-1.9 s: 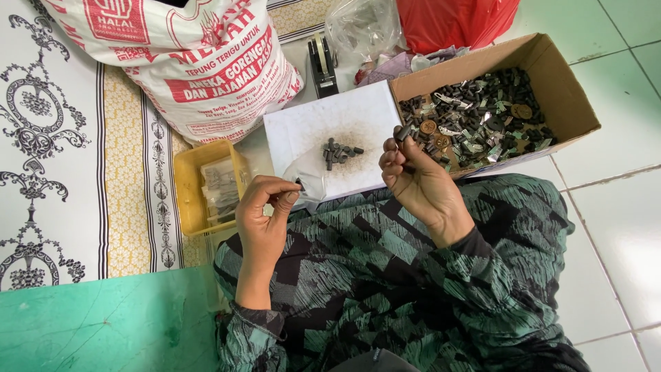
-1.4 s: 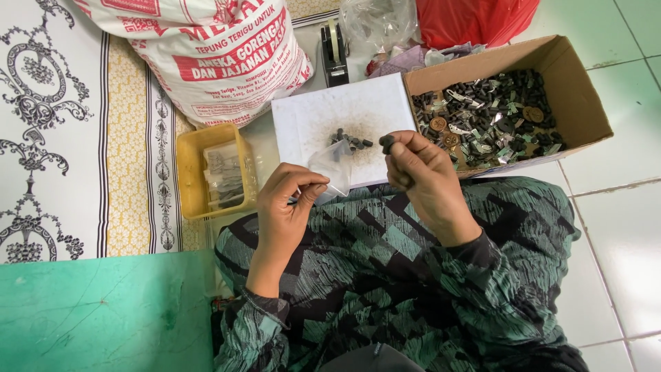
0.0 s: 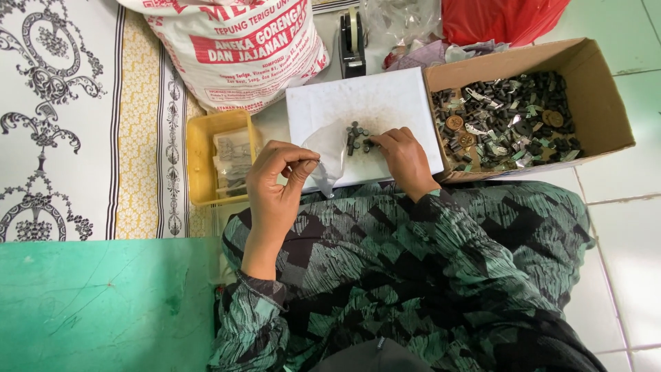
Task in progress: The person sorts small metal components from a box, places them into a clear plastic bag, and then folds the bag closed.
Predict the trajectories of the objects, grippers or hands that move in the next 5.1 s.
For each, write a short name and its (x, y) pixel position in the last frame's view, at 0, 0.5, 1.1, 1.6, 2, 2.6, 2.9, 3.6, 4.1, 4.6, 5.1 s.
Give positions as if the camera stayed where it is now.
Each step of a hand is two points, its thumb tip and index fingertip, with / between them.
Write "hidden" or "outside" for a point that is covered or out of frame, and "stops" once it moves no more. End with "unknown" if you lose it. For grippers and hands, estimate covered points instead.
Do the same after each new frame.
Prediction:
clear plastic bag: (326, 157) (349, 157) (343, 160) (336, 175) (315, 153) (320, 158) (324, 158) (325, 159) (328, 158) (328, 165) (326, 167)
left hand: (313, 153)/(318, 156) (332, 153)/(336, 154) (333, 155)/(337, 156) (328, 156)/(331, 156) (294, 150)/(299, 151) (302, 152)/(307, 153) (305, 151)/(309, 153) (308, 153)/(313, 154) (311, 154)/(314, 154) (316, 159)/(318, 157) (310, 162)/(311, 160)
right hand: (383, 145)/(374, 138) (377, 147)/(377, 136) (391, 125)/(391, 108) (341, 146)/(327, 135) (355, 145)/(345, 122) (364, 153)/(356, 139) (374, 152)/(372, 140) (405, 120)/(402, 113) (391, 144)/(390, 138) (345, 131)/(334, 122) (328, 116)/(320, 113)

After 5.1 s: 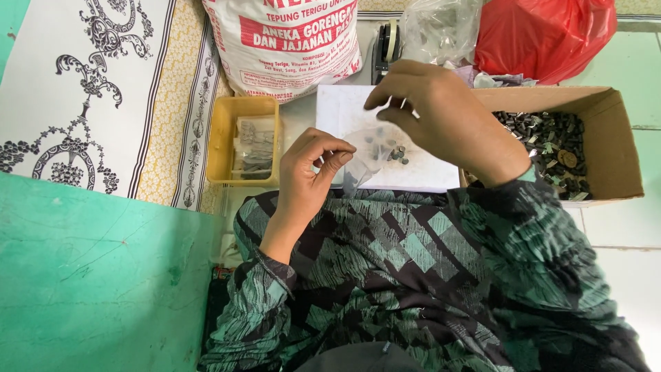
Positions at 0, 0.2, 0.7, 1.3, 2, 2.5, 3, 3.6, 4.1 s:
clear plastic bag: (365, 160) (364, 156) (370, 156) (379, 157) (371, 155) (374, 158) (375, 157) (364, 167) (368, 158)
pile of small dark metal parts: (391, 152) (391, 152) (386, 138) (391, 147) (407, 147) (417, 157) (417, 157) (408, 160) (403, 162)
right hand: (377, 112)/(370, 107) (390, 137)/(379, 116) (383, 158)/(379, 152) (390, 157)/(386, 150) (392, 146)/(390, 140) (442, 129)/(432, 124) (417, 104)/(399, 98) (375, 145)/(365, 137) (401, 171)/(401, 151)

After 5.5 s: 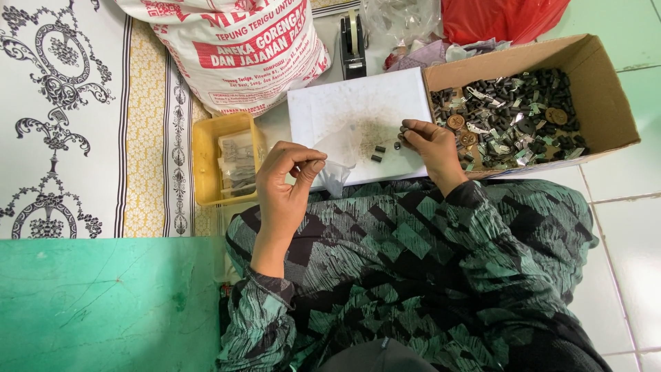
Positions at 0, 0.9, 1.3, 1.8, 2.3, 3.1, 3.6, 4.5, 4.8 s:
clear plastic bag: (337, 160) (337, 159) (338, 157) (338, 159) (341, 158) (327, 153) (333, 128) (345, 125) (345, 131)
left hand: (322, 154)/(325, 155) (319, 154)/(323, 156) (322, 155)/(325, 156) (324, 155)/(327, 157) (324, 155)/(328, 156) (314, 146)/(318, 149) (315, 126)/(318, 128) (334, 126)/(336, 129) (331, 131)/(335, 133)
right hand: (404, 135)/(403, 125) (409, 127)/(402, 116) (399, 127)/(388, 121) (423, 121)/(419, 113) (397, 101)/(387, 95) (372, 87)/(363, 70) (349, 136)/(341, 135) (396, 153)/(392, 150) (394, 148)/(392, 150)

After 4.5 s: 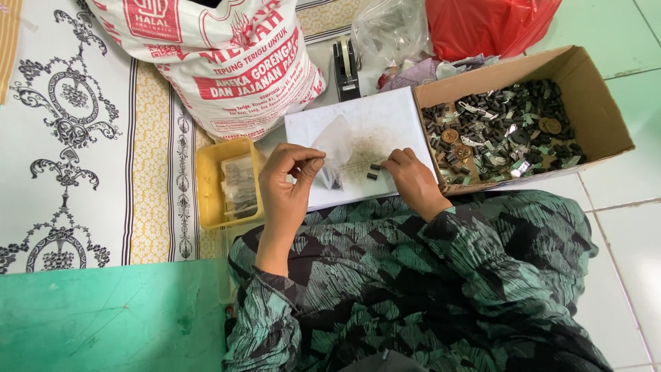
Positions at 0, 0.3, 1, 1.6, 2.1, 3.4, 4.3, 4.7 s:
clear plastic bag: (333, 152) (332, 157) (323, 164) (316, 178) (317, 183) (319, 172) (305, 174) (374, 146)
left hand: (321, 153)/(324, 155) (319, 158)/(323, 160) (312, 164)/(314, 165) (308, 157)/(311, 157) (307, 159)/(309, 159) (304, 161)/(306, 162) (260, 188)/(251, 149) (350, 215)/(368, 184)
right hand: (391, 170)/(387, 167) (389, 166)/(387, 167) (393, 169)/(387, 164) (317, 148)/(307, 140) (312, 153)/(303, 145) (335, 149)/(326, 136) (301, 147)/(302, 145) (398, 64)/(400, 68)

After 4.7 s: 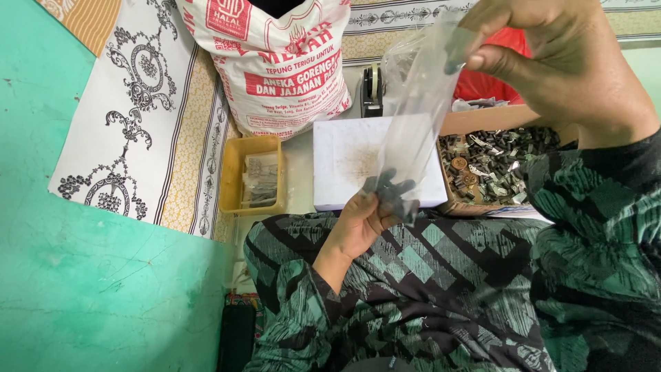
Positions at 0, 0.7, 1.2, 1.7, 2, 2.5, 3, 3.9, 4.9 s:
clear plastic bag: (415, 129) (394, 149) (390, 152) (387, 162) (385, 147) (385, 166) (385, 154) stops
left hand: (377, 195)/(394, 173) (387, 195)/(371, 172) (392, 193)/(368, 175) (371, 178)/(369, 155) (403, 193)/(399, 170) (362, 153)/(353, 135) (370, 152)/(367, 142) (368, 149)/(365, 136) (405, 177)/(409, 164)
right hand: (457, 54)/(458, 58) (396, 164)/(393, 166) (397, 158)/(390, 165) (406, 160)/(410, 137) (393, 171)/(398, 151) (381, 127)/(394, 131) (393, 109)/(404, 95) (377, 109)/(379, 109) (383, 121)/(377, 130)

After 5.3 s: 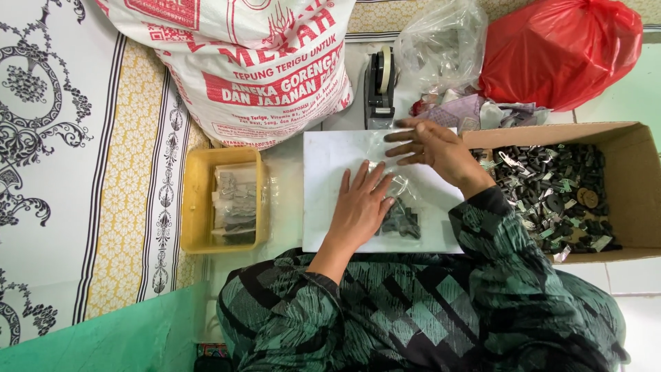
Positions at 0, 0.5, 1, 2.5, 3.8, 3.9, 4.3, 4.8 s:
left hand: (392, 199)/(390, 177) (375, 189)/(375, 167) (407, 201)/(407, 183) (387, 181)/(392, 171) (381, 175)/(369, 145) (381, 175)/(373, 159) (383, 171)/(376, 160) (374, 170)/(376, 163)
right hand: (418, 125)/(395, 121) (424, 136)/(423, 121) (402, 120)/(413, 112) (420, 157)/(409, 157) (410, 169)/(412, 159) (411, 169)/(415, 159) (415, 170)/(416, 159) (416, 170)/(414, 161)

